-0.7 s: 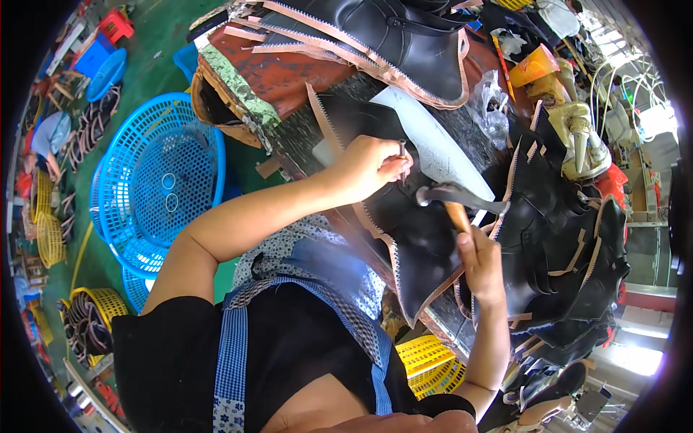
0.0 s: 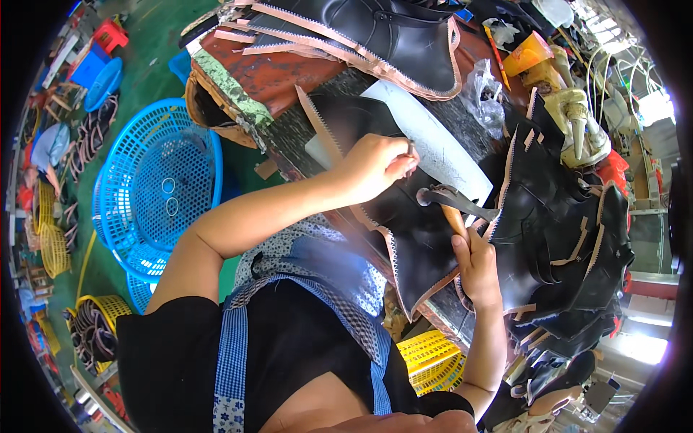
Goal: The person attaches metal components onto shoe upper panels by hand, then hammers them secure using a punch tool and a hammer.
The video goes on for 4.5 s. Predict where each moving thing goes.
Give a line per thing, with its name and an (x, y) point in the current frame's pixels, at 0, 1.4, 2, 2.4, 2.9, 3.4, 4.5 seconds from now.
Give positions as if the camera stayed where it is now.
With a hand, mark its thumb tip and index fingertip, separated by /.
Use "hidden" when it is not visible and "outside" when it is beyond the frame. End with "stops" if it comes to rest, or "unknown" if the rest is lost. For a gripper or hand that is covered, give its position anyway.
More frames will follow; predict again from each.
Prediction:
claw hammer with wooden handle: (454, 214) (579, 263) (525, 208) (580, 242) (448, 224) (440, 215) (444, 217)
small metal punch tool: (410, 158) (422, 175) hidden hidden hidden (387, 158) (387, 162)
black shoe upper panel with pink trim: (397, 211) (397, 211) (456, 188) (530, 229) stops
black shoe upper panel with pink trim: (384, 32) (384, 32) (396, 40) (438, 49) (385, 209) stops
left hand: (414, 164)/(415, 167) (414, 182)/(411, 179) (407, 36)/(403, 27) (454, 26)/(443, 20) (441, 163)/(430, 161) (392, 161)/(392, 164) (391, 166)/(394, 168)
right hand: (457, 235)/(461, 247) (564, 281)/(532, 253) (529, 225)/(529, 214) (570, 262)/(582, 249) (448, 250)/(456, 256) (437, 241)/(449, 251) (444, 244)/(448, 256)

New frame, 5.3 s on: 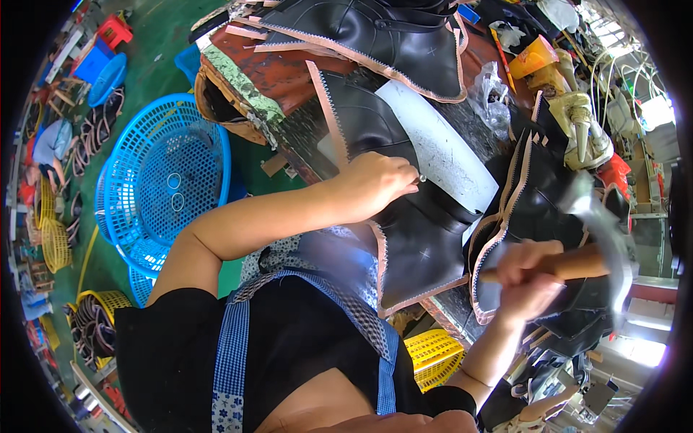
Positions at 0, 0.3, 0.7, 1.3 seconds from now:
claw hammer with wooden handle: (577, 262) (452, 228) (453, 228) (569, 271)
small metal punch tool: (419, 180) (401, 159) (410, 166) (429, 186)
left hand: (411, 189)/(405, 182) (403, 168)/(407, 166) (412, 172)/(416, 174) (419, 194)/(416, 189)
right hand: (537, 271)/(511, 256) (454, 252)/(458, 262) (454, 249)/(456, 262) (552, 283)/(516, 275)

